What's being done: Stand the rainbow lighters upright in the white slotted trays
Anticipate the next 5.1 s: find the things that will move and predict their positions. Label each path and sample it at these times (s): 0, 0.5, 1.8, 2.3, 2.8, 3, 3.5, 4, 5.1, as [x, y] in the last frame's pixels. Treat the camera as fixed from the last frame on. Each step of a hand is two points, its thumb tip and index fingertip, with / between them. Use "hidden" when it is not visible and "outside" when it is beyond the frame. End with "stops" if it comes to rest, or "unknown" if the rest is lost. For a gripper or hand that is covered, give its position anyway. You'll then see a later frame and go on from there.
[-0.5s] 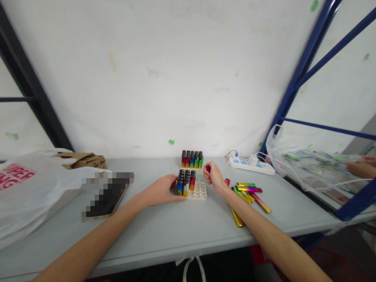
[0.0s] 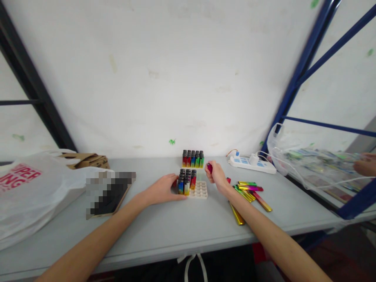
magenta and gold lighter: [210, 169] [208, 168] [193, 185] stops
red and gold lighter: [263, 203] [263, 203] hidden [264, 202] [263, 202] [262, 202] [255, 191] [213, 160] [209, 171]
magenta and gold lighter: [255, 189] [255, 189] [255, 189] [257, 189] [243, 173] [239, 173] stops
green and gold lighter: [247, 184] [247, 184] hidden [251, 184] [244, 180] stops
silver and gold lighter: [237, 214] [237, 214] [237, 214] [232, 202] [223, 191] stops
blue and gold lighter: [237, 201] [237, 201] [237, 201] [234, 195] [231, 189] stops
green and gold lighter: [243, 196] [243, 196] [243, 196] [237, 190] stops
right hand: [207, 160]/[210, 172] [208, 157]/[201, 165] [210, 166]/[215, 175] [226, 204]/[226, 187] [234, 180]/[233, 173] [244, 173]/[240, 171] [254, 193]/[253, 190] [207, 158]/[210, 167] [203, 168]/[207, 176]

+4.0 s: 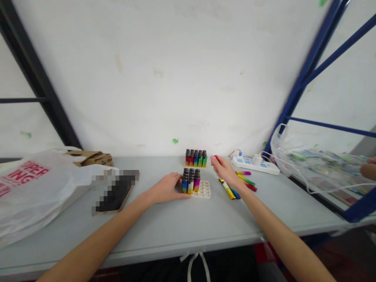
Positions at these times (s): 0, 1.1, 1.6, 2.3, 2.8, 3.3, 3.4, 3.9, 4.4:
red and gold lighter: [217, 161] [213, 171] [205, 180] [197, 188] stops
red and gold lighter: [234, 182] [234, 182] [234, 182] [234, 182] [234, 182] [234, 182] [234, 182] [212, 160] [216, 162]
right hand: [211, 158]/[213, 167] [207, 168]/[211, 177] [204, 173]/[208, 180] [203, 177]/[209, 183] [238, 174]/[238, 174] [227, 169]/[226, 171] [221, 174]/[218, 170] [210, 162]/[209, 159] [212, 160]/[209, 165]

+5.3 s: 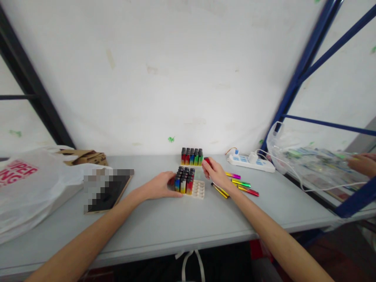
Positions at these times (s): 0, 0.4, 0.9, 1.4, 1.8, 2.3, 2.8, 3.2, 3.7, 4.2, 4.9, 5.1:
red and gold lighter: [208, 163] [198, 175] [197, 176] [197, 175] [197, 175] [197, 175] [197, 175] [197, 175] [197, 175] hidden hidden hidden
silver and gold lighter: hidden hidden hidden [225, 182] [222, 177] [217, 160] [212, 165] [204, 177] [197, 180] stops
magenta and gold lighter: [233, 175] [233, 175] [233, 175] [233, 175] [233, 175] [233, 175] [233, 175] [233, 175] [233, 175] [233, 175] [219, 163] [216, 167]
right hand: [203, 161]/[204, 169] [196, 171]/[202, 178] [194, 178]/[198, 180] [223, 172]/[224, 171] [219, 176]/[221, 176] [213, 157]/[215, 164] [206, 164]/[213, 173] [201, 168]/[203, 174] [197, 178]/[199, 180] [220, 163]/[221, 166] [215, 160]/[216, 164] [214, 160]/[211, 166]

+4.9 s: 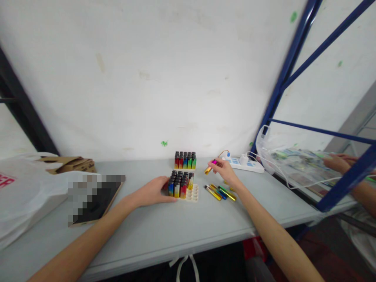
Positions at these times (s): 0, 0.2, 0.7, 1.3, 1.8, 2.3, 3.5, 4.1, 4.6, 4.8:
magenta and gold lighter: [211, 166] [208, 170] [207, 172] [205, 171] [192, 184] stops
green and gold lighter: [233, 185] [233, 185] [233, 185] [233, 185] [233, 185] [233, 185] [225, 181] [222, 170] [209, 163] [204, 164]
red and gold lighter: [239, 192] [239, 192] [239, 192] [239, 192] [239, 192] [239, 192] [234, 190] stops
right hand: [208, 163]/[209, 167] [207, 163]/[204, 170] [200, 170]/[207, 179] [199, 169]/[200, 174] [191, 182]/[193, 183] [188, 187]/[193, 182] [227, 187]/[229, 187] [223, 174]/[224, 174] [209, 153]/[207, 160] [201, 161]/[202, 169]

